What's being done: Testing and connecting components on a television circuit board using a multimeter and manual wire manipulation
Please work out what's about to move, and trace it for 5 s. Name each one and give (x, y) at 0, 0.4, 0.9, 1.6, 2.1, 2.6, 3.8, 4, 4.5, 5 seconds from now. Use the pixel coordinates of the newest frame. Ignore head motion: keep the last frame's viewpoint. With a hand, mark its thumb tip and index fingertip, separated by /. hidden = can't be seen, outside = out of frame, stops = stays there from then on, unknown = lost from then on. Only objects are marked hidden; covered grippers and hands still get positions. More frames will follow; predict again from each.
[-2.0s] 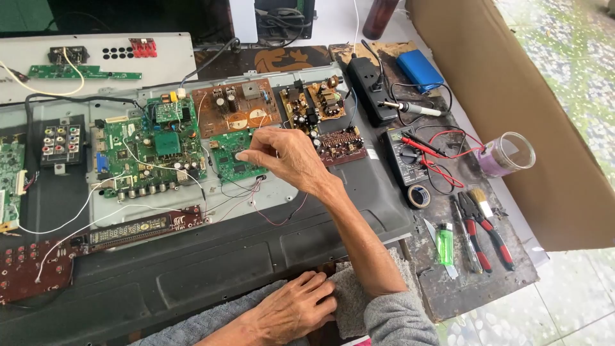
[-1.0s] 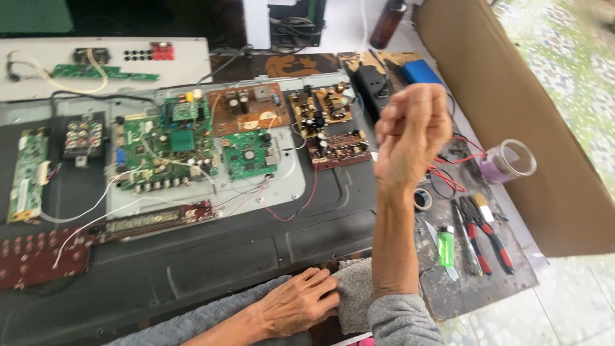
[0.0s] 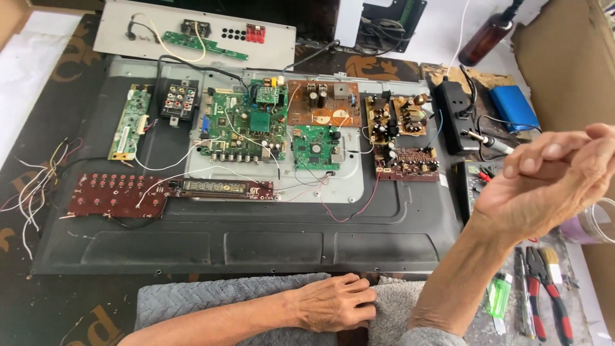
left hand: (369, 315)/(361, 310) (369, 310)/(362, 308) (374, 315)/(364, 309) (373, 317)/(365, 308) (374, 315)/(366, 308) (373, 313)/(366, 307) (370, 314)/(368, 306) (371, 314)/(368, 307) (370, 313)/(382, 304) (370, 314)/(382, 304)
right hand: (601, 149)/(590, 136) outside/(597, 151) (487, 132)/(496, 137) (370, 173)/(383, 192) (367, 181)/(392, 192) (359, 188)/(367, 201) (350, 188)/(353, 195) (348, 189)/(344, 192) (342, 188)/(340, 195) (352, 190)/(341, 193)

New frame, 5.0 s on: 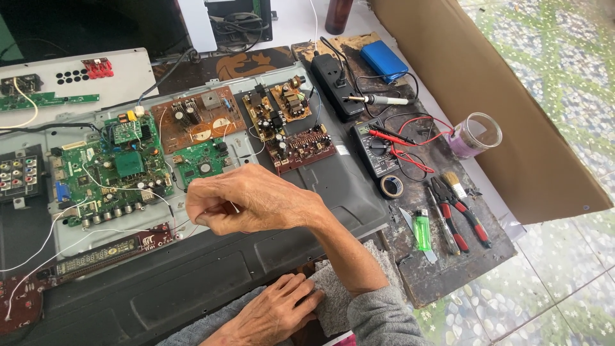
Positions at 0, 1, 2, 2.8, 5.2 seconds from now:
blue rectangular case: (383, 60) (383, 60) (383, 60) (383, 60) (469, 76)
left hand: (315, 307)/(321, 293) (315, 307)/(320, 293) (316, 308)/(320, 292) (358, 294)/(347, 296) (366, 284)/(340, 287)
right hand: (217, 211)/(200, 221) (224, 221)/(227, 233) (213, 201)/(240, 208) (388, 90)/(382, 111) (466, 91)/(480, 71)

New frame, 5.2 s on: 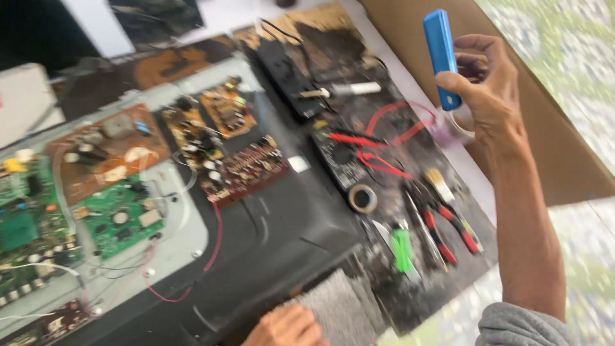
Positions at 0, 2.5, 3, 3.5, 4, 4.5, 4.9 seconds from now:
blue rectangular case: (442, 60) (316, 34) (318, 45) stops
left hand: (331, 339)/(302, 341) (311, 321)/(301, 331) (297, 337)/(294, 343) (279, 339)/outside (264, 342)/outside outside (133, 268)/(137, 268)
right hand: (440, 79)/(458, 46) (310, 56)/(318, 32) (251, 71)/(251, 71) (206, 96)/(215, 98) (209, 91)/(221, 95) (207, 97)/(229, 100) (162, 145)/(169, 146)

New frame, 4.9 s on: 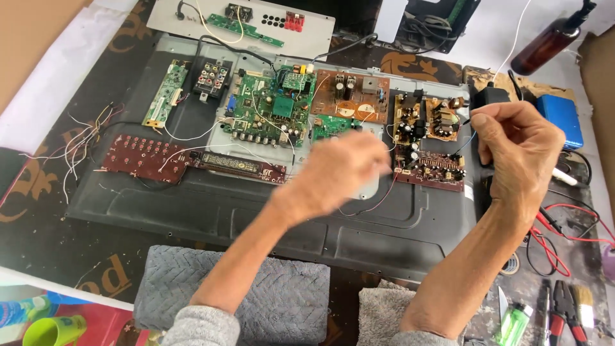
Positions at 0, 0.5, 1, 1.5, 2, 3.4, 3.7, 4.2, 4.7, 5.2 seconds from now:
small black heat-shrink sleeve: (467, 121) (364, 144) hidden hidden hidden (328, 123) (323, 126) hidden hidden hidden
left hand: (387, 168)/(384, 171) (318, 149)/(319, 150) (298, 111)/(303, 115) (308, 133)/(325, 123) (315, 138)/(328, 130) (327, 113)/(327, 133) (325, 113)/(328, 120) (317, 113)/(318, 120) (315, 120)/(318, 121) (318, 119)/(319, 122)
right hand: (475, 111)/(478, 115) (370, 144)/(367, 141) (321, 160)/(323, 154) (340, 160)/(334, 156) (348, 162)/(343, 157) (337, 129)/(330, 129) (334, 135)/(324, 137) (333, 139)/(317, 142) (336, 145)/(330, 149) (338, 144)/(331, 148)

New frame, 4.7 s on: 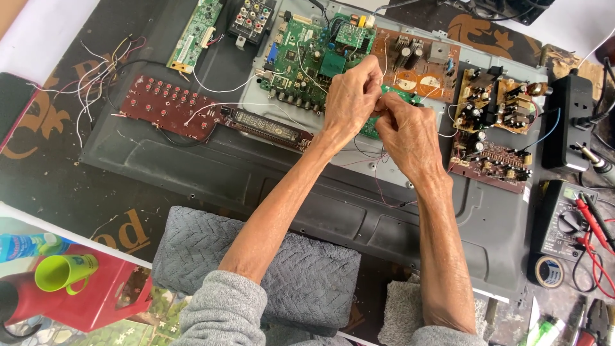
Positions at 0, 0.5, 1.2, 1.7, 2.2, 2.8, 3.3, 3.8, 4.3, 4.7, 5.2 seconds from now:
short white wire: (385, 52) (386, 53) (386, 51) (386, 51) (386, 51) (386, 50) (388, 55) (396, 57) (396, 58) (400, 59) (395, 64)
left hand: (369, 86)/(374, 88) (373, 85)/(375, 89) (373, 83)/(375, 88) (371, 85)/(374, 88) (371, 87)/(372, 88) (368, 85)/(371, 86) (370, 84)/(376, 87) (394, 90)/(395, 94) (398, 86)/(400, 94) (401, 97)/(402, 106) (399, 107)/(407, 101)
right hand: (392, 120)/(384, 124) (393, 120)/(384, 123) (392, 119)/(385, 127) (393, 120)/(385, 127) (391, 121)/(384, 129) (389, 122)/(378, 128) (394, 123)/(381, 131) (389, 121)/(379, 122) (401, 93)/(394, 99) (399, 91)/(393, 85) (413, 85)/(404, 81)

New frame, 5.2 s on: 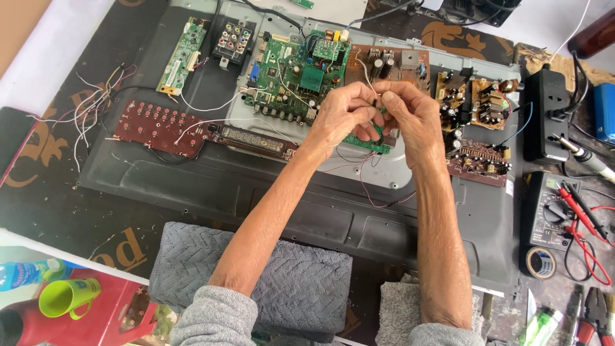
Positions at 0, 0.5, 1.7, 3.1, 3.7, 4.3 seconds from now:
short white wire: (366, 74) (360, 71) (353, 74) (345, 64) stops
left hand: (375, 113)/(382, 107) (372, 95)/(376, 92) (369, 98)/(371, 97) (352, 83)/(355, 81) (352, 82)/(356, 78) (352, 86)/(356, 87)
right hand: (385, 92)/(378, 88) (371, 106)/(370, 109) (380, 99)/(375, 104) (367, 114)/(351, 120) (365, 117)/(351, 121) (366, 123)/(353, 130)

